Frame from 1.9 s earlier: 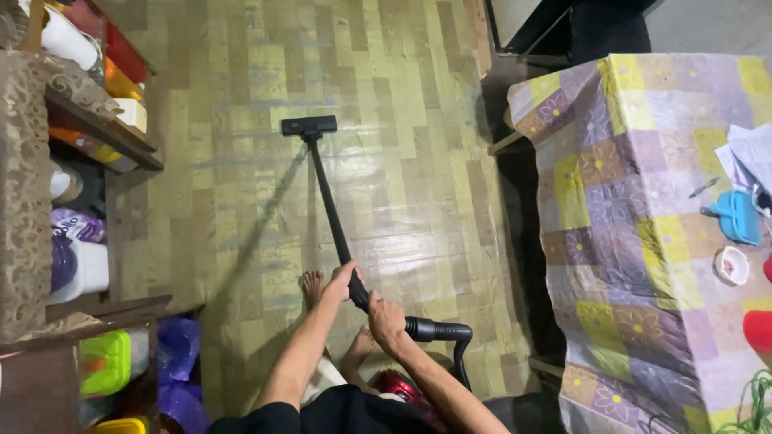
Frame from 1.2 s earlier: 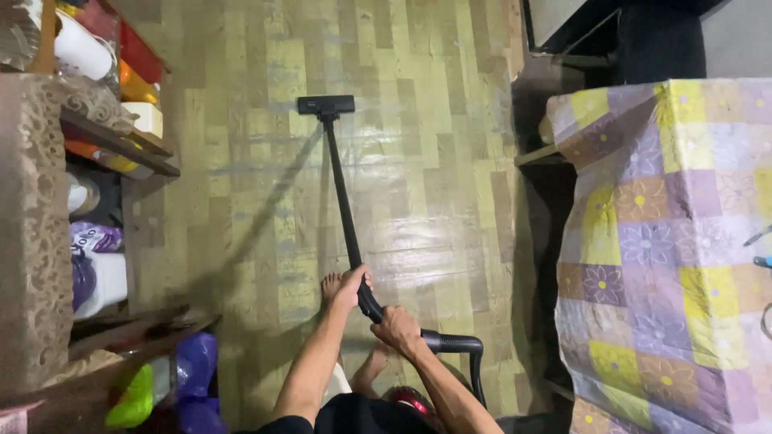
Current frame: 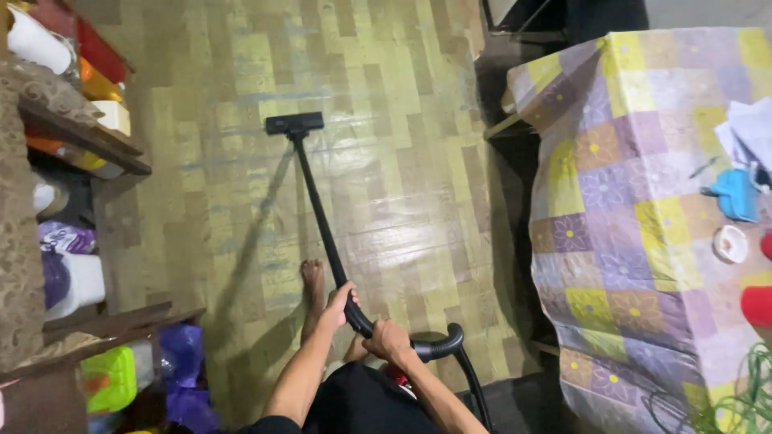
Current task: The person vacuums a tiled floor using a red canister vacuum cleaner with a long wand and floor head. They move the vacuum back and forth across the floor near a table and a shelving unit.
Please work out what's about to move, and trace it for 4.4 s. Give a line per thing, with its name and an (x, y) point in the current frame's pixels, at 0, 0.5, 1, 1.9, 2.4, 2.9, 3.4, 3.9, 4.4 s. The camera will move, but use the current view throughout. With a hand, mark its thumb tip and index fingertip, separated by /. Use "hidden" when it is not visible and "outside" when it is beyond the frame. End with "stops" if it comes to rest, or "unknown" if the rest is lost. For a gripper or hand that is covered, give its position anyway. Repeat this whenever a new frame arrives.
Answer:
black vacuum wand with floor head and hose: (324, 229) (329, 255) (304, 199) (302, 213) (321, 277) (304, 261) (267, 193) (259, 177) (279, 233)
left hand: (357, 283)/(352, 290) (362, 302)/(358, 308) (338, 243)/(335, 249) (336, 268)/(333, 275) (366, 334)/(360, 340) (347, 304)/(342, 311) (307, 252)/(297, 258) (298, 233)/(293, 236) (327, 291)/(318, 300)
right hand: (367, 342)/(378, 332) (383, 368)/(383, 340) (355, 304)/(357, 287) (354, 333)/(358, 314) (374, 396)/(394, 377) (380, 365)/(376, 349) (330, 306)/(331, 296) (312, 292)/(321, 275) (347, 351)/(349, 338)

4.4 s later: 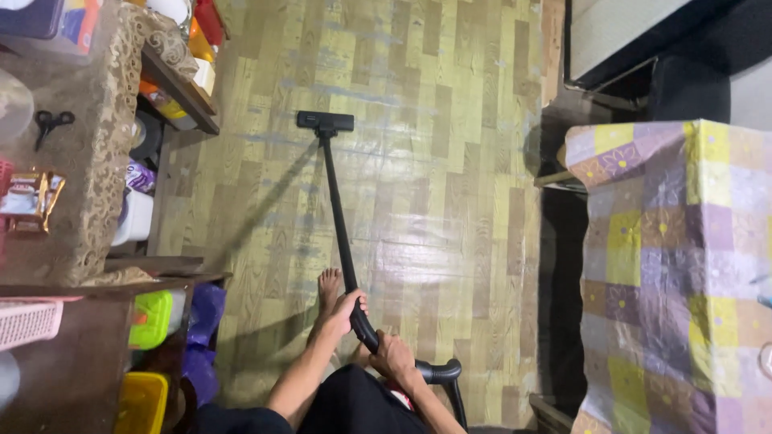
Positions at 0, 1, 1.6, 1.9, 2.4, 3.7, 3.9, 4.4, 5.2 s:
black vacuum wand with floor head and hose: (339, 225) (325, 215) (310, 163) (308, 182) (324, 262) (283, 177) (281, 177) (303, 226) (303, 245)
left hand: (369, 293)/(361, 300) (352, 265)/(348, 275) (339, 229)/(334, 231) (335, 246)/(328, 252) (357, 334)/(351, 337) (316, 236)/(313, 241) (315, 235)/(310, 238) (341, 283)/(336, 288) (343, 309)/(338, 312)
right hand: (374, 356)/(378, 344) (362, 335)/(366, 325) (341, 289)/(345, 280) (347, 313)/(346, 301) (375, 405)/(376, 392) (319, 295)/(328, 288) (319, 296)/(328, 290) (357, 345)/(358, 336) (365, 375)/(362, 364)

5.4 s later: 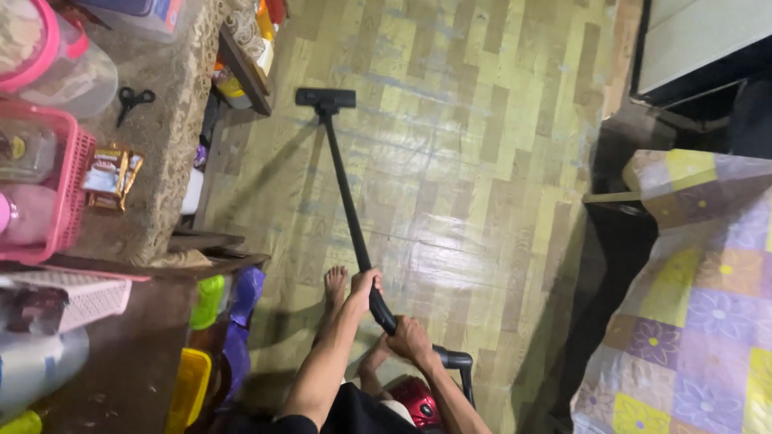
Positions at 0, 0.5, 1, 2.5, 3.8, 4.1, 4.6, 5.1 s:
black vacuum wand with floor head and hose: (347, 203) (336, 129) (330, 187) (313, 156) (349, 330) (340, 334) (329, 275) (313, 246)
left hand: (381, 273)/(378, 275) (364, 193)/(362, 196) (357, 256)/(352, 263) (339, 221)/(338, 224) (385, 402)/(378, 408) (376, 395)/(374, 401) (370, 334)/(369, 337) (344, 307)/(344, 312)
right hand: (392, 335)/(391, 327) (363, 246)/(365, 243) (370, 322)/(367, 313) (334, 281)/(340, 277) outside outside (376, 410)/(382, 397) (345, 381)/(353, 370)

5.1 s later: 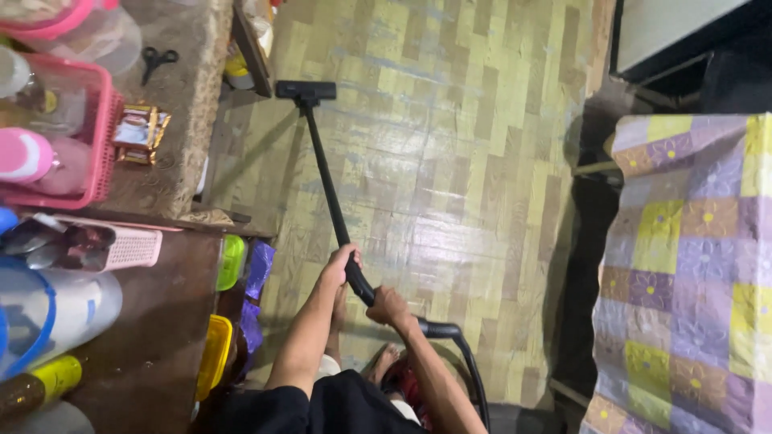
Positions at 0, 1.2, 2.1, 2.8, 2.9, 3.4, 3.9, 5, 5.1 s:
black vacuum wand with floor head and hose: (329, 188) (348, 295) (322, 216) (369, 321) (369, 322) (341, 255) (306, 200) (363, 324) (361, 324)
left hand: (361, 248)/(361, 253) (389, 341)/(385, 348) (363, 271)/(363, 275) (422, 371)/(414, 376) (424, 371)/(418, 376) (397, 304)/(392, 308) (356, 260)/(353, 261) (418, 369)/(413, 375) (415, 365)/(410, 371)
right hand: (368, 311)/(373, 304) (409, 420)/(415, 408) (378, 335)/(386, 325) outside/(458, 432) outside (423, 371)/(425, 355) (374, 318)/(379, 310) outside/(456, 419) (455, 432)/(437, 401)

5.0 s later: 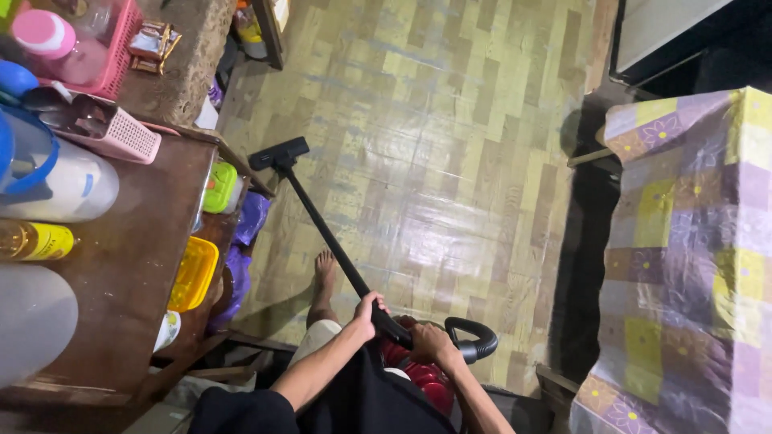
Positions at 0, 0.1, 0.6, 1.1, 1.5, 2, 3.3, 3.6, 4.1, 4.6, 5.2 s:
black vacuum wand with floor head and hose: (333, 244) (331, 242) (298, 187) (275, 143) (284, 172) (332, 249) (307, 169) (331, 195) (388, 268) (351, 230) (318, 142)
left hand: (384, 295)/(377, 300) (381, 291)/(376, 295) (341, 233)/(339, 237) (316, 197)/(315, 199) (326, 226)/(323, 227) (386, 298)/(379, 303) (359, 223)/(356, 225) (391, 255)/(387, 257) (449, 327)/(445, 332) (391, 297)/(384, 300) (348, 206)/(346, 207)
right hand: (413, 350)/(414, 339) (410, 346)/(397, 320) (365, 299)/(374, 285) (323, 251)/(339, 243) (343, 289)/(357, 278) (408, 355)/(419, 343) (373, 275)/(384, 267) (415, 307)/(420, 299) (485, 388)/(488, 386) (406, 357)/(411, 350) (351, 256)/(362, 252)

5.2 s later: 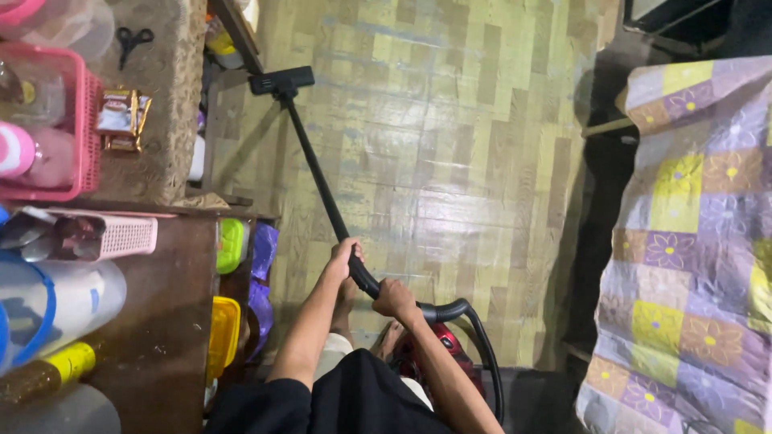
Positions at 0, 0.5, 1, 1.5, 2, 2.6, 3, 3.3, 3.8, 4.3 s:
black vacuum wand with floor head and hose: (320, 181) (349, 241) (395, 332) (378, 282) (356, 192) (374, 220) (404, 291) (419, 322) (397, 256) (390, 177)
left hand: (362, 244)/(361, 246) (397, 308)/(393, 310) (441, 397)/(433, 398) (410, 342)/(405, 345) (382, 256)/(380, 256) (398, 287)/(394, 289) (426, 355)/(421, 358) (444, 391)/(439, 391) (419, 326)/(412, 327) (407, 239)/(401, 243)
right hand: (375, 302)/(384, 292) (424, 363)/(424, 356) outside (428, 414)/(436, 403) (387, 318)/(399, 309) (411, 357)/(413, 345) (427, 427)/(443, 416) outside (414, 387)/(431, 378) (411, 302)/(414, 293)

